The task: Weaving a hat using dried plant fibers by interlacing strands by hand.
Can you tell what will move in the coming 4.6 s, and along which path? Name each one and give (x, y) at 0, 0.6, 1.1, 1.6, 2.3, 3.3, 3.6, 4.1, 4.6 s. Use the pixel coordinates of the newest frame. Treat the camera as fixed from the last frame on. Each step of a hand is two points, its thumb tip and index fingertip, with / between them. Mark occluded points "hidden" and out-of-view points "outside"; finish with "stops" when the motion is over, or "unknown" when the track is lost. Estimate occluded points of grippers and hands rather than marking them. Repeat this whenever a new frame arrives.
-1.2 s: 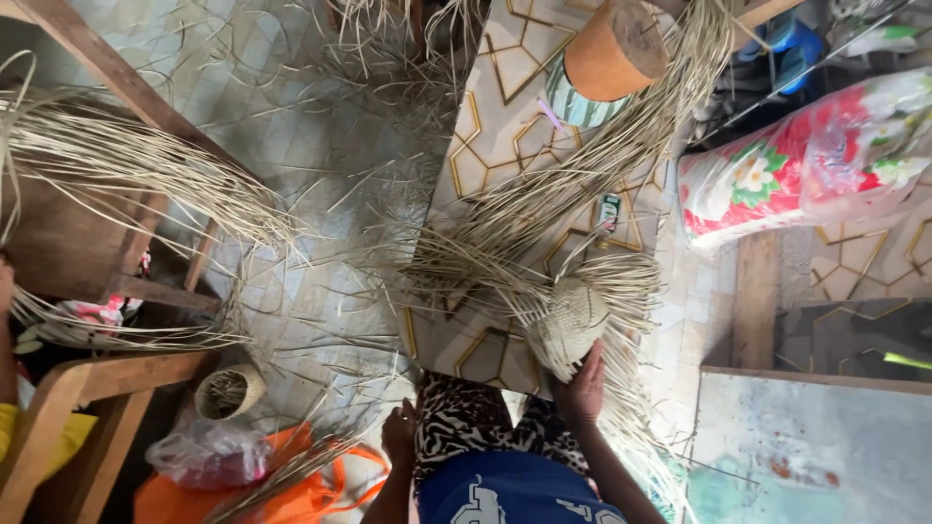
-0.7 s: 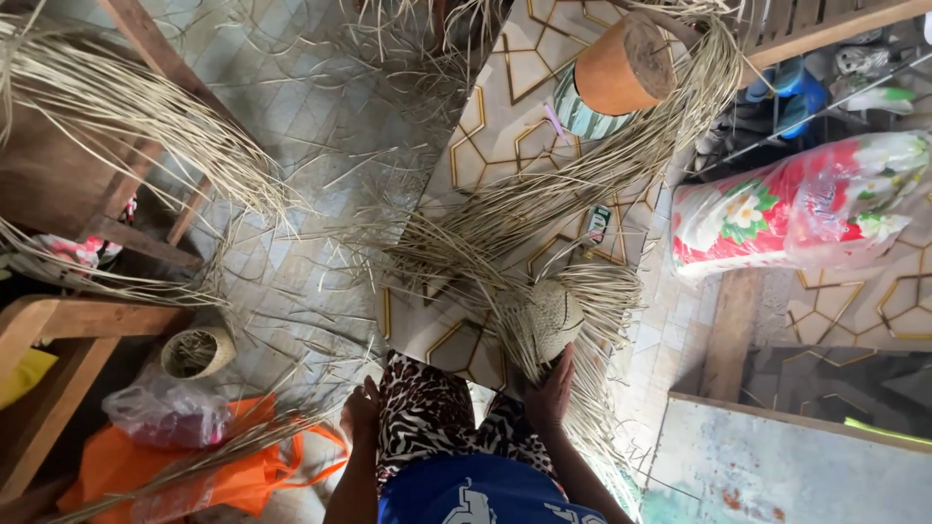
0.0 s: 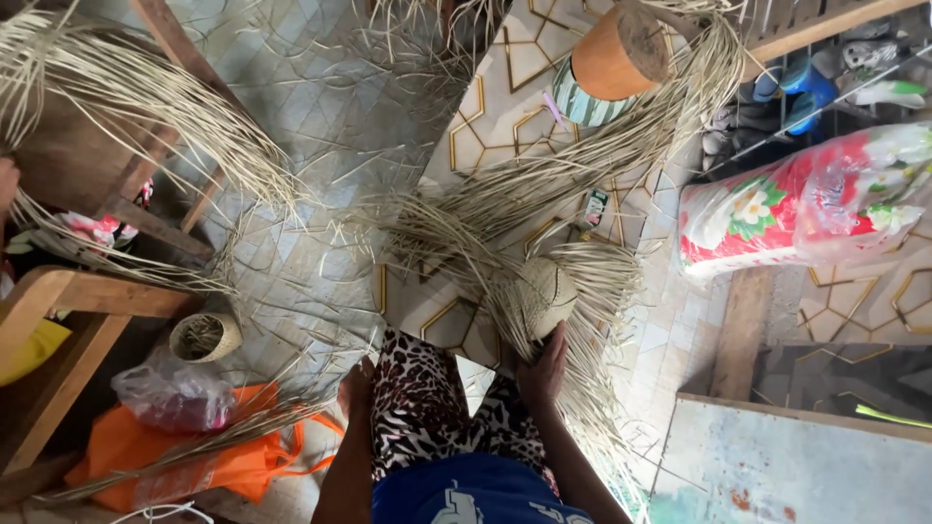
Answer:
partly woven straw hat with loose fiber ends: (540, 298) (553, 297) (559, 304) (546, 314) (530, 320) (537, 345) (537, 350) (543, 354) (541, 345)
left hand: (368, 361)/(366, 375) (359, 359)/(360, 372) (497, 308)/(506, 294) (475, 180)/(487, 167) (502, 317)/(503, 322) (512, 363)/(509, 345) (512, 362)/(506, 346) (527, 362)/(520, 354) (514, 334)/(508, 332)
right hand: (519, 353)/(564, 322) (536, 358)/(577, 324) (542, 356)/(582, 332) (523, 370)/(559, 341) (518, 399)/(535, 360) (536, 380)/(552, 362) (528, 359)/(520, 352) (533, 357)/(535, 356) outside/(421, 523)

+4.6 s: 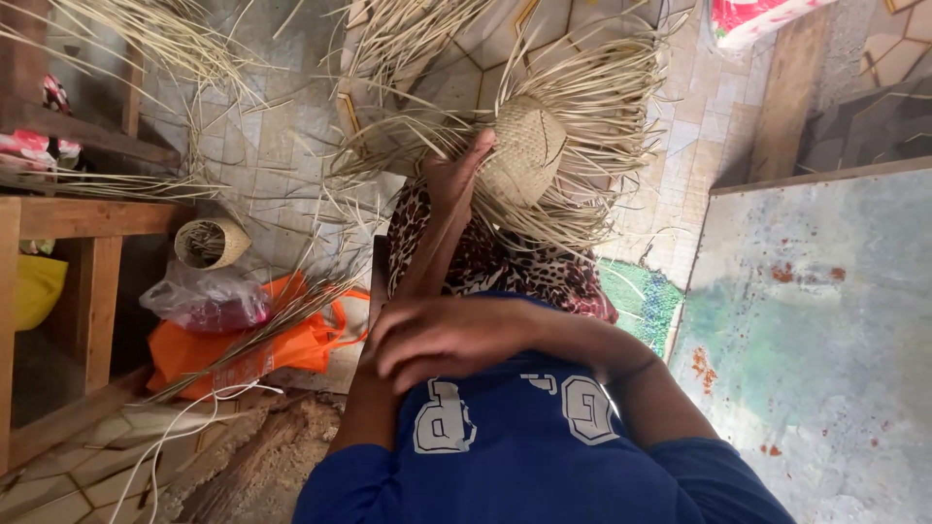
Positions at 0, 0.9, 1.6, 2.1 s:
left hand: (488, 143)/(482, 143) (479, 211)/(477, 213) (470, 177)/(474, 183) (487, 171)/(488, 162)
right hand: (407, 363)/(395, 354) (499, 200)/(530, 219) (516, 204)/(513, 212) (541, 175)/(539, 127)

